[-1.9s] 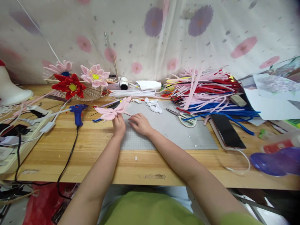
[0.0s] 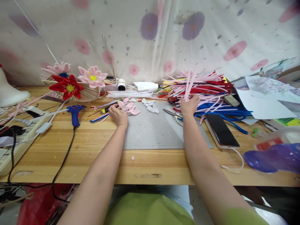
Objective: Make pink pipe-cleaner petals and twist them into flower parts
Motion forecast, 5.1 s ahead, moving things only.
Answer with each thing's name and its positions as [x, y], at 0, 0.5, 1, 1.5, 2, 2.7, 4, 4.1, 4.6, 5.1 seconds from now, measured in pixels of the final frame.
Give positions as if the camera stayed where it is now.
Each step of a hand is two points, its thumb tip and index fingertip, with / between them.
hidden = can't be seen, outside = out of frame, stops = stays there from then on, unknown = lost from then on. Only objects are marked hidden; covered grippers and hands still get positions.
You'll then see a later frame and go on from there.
bunch of pink pipe cleaners: [189, 85] [187, 86] [130, 121] [133, 124] [133, 123] [143, 128] [151, 120] [148, 123] [144, 127] [147, 116]
left hand: [121, 114]/[118, 106] [123, 119]/[121, 111] [128, 118]/[130, 117] [130, 119]/[131, 118] [129, 120]/[129, 119] [136, 122]/[136, 121] [118, 114]/[110, 107] [122, 116]/[111, 105] [131, 118]/[126, 107] [143, 122]/[145, 125]
right hand: [181, 99]/[187, 97] [174, 97]/[173, 97] [147, 129]/[146, 130] [153, 132]/[151, 128] [156, 114]/[156, 111] [150, 131]/[148, 128] [145, 117]/[145, 118] [145, 123]/[146, 124] [143, 129]/[143, 129] [148, 109]/[144, 107]

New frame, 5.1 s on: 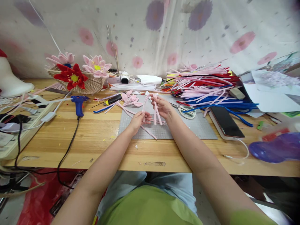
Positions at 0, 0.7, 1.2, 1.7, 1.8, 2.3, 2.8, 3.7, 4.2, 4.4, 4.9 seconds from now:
bunch of pink pipe cleaners: [151, 105] [146, 109] [146, 107] [146, 109] [146, 109] [146, 109] [144, 109] [142, 107] [139, 106] [140, 106] [142, 107]
left hand: [146, 112]/[148, 115] [145, 116]/[149, 114] [146, 112]/[148, 116] [146, 116]/[152, 119] [147, 119]/[152, 120] [147, 117]/[151, 120] [145, 116]/[149, 118] [145, 118]/[148, 118] [143, 116]/[148, 115] [144, 119]/[149, 119] [145, 118]/[147, 120]
right hand: [151, 99]/[148, 97] [144, 102]/[146, 98] [144, 100]/[145, 103] [140, 104]/[142, 111] [140, 105]/[142, 111] [139, 108]/[141, 111] [139, 109]/[136, 108] [139, 112]/[138, 112] [139, 114]/[137, 112] [139, 112]/[136, 110] [139, 113]/[138, 113]

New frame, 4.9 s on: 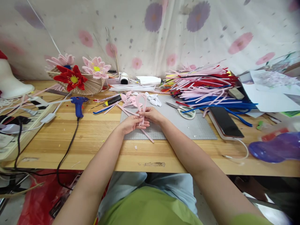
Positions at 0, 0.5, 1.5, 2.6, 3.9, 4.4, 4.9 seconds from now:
left hand: [144, 119]/[147, 120] [144, 120]/[147, 121] [142, 117]/[145, 118] [143, 116]/[144, 117] [144, 118]/[143, 121] [142, 117]/[145, 116] [141, 115]/[143, 115]

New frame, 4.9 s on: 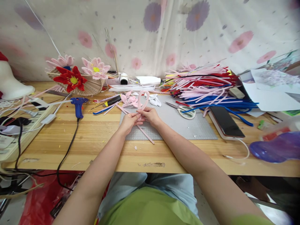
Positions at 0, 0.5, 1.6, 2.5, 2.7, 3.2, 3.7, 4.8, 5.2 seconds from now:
bunch of pink pipe cleaners: [142, 104] [142, 104] [130, 103] [121, 103] [123, 103] [132, 109] [132, 109] [131, 109] [146, 111]
white-handled scissors: [183, 111] [183, 111] [182, 110] [149, 111] [145, 115] [148, 110] [149, 109] [167, 102] [171, 103]
left hand: [141, 115]/[143, 115] [141, 114]/[142, 115] [129, 113]/[131, 114] [116, 112]/[116, 113] [116, 112]/[116, 114] [125, 116]/[125, 115] [125, 116]/[124, 116] [121, 114]/[121, 113] [134, 109]/[135, 110]
right hand: [137, 111]/[139, 114] [137, 111]/[137, 113] [182, 111]/[182, 110] [150, 104]/[143, 117] [147, 105]/[142, 123] [152, 100]/[139, 116] [157, 99]/[143, 114] [165, 97]/[163, 102] [171, 96]/[168, 101]

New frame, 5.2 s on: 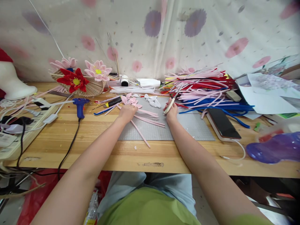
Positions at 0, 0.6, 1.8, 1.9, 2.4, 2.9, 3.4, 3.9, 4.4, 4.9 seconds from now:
bunch of pink pipe cleaners: [141, 121] [141, 121] [135, 119] [136, 119] [136, 112] [143, 104] [141, 110] [140, 109] [139, 111] [142, 111]
white-handled scissors: [170, 104] [168, 104] [176, 110] stops
left hand: [134, 110]/[135, 111] [128, 115]/[134, 112] [130, 113]/[129, 114] [130, 114]/[129, 115] [132, 109]/[134, 109] [141, 108]/[142, 112] [146, 115]/[147, 117] [146, 123]/[145, 121] [143, 122]/[143, 121] [143, 123]/[142, 123]
right hand: [170, 98]/[167, 103] [163, 101]/[165, 107] [171, 110]/[177, 104] [166, 104]/[170, 100] [137, 109]/[139, 114] [144, 87]/[146, 95] [139, 92]/[140, 100] [139, 103]/[138, 113] [141, 118]/[142, 119] [140, 121]/[139, 120]

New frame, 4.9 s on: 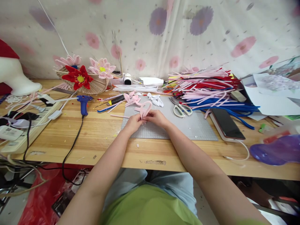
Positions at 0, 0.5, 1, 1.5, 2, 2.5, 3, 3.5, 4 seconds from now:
bunch of pink pipe cleaners: [145, 109] [146, 109] [148, 108] [150, 108] [150, 108] [145, 106] [134, 106] [135, 106] [142, 111]
white-handled scissors: [180, 108] [180, 108] [180, 108] [180, 108] [180, 108] [178, 107] [178, 99] [154, 115] [158, 110]
left hand: [146, 121]/[145, 121] [145, 121]/[147, 115] [149, 122]/[149, 113] [146, 120]/[148, 122] [146, 119]/[147, 120] [141, 115]/[141, 116] [126, 113]/[126, 116] [128, 115]/[129, 118] [133, 119]/[134, 120]
right hand: [143, 119]/[142, 118] [142, 118]/[141, 116] [141, 117]/[142, 116] [143, 115]/[146, 114] [143, 111]/[145, 112] [178, 112]/[183, 107] [175, 101]/[176, 104] [157, 104]/[147, 120] [165, 100]/[150, 112]

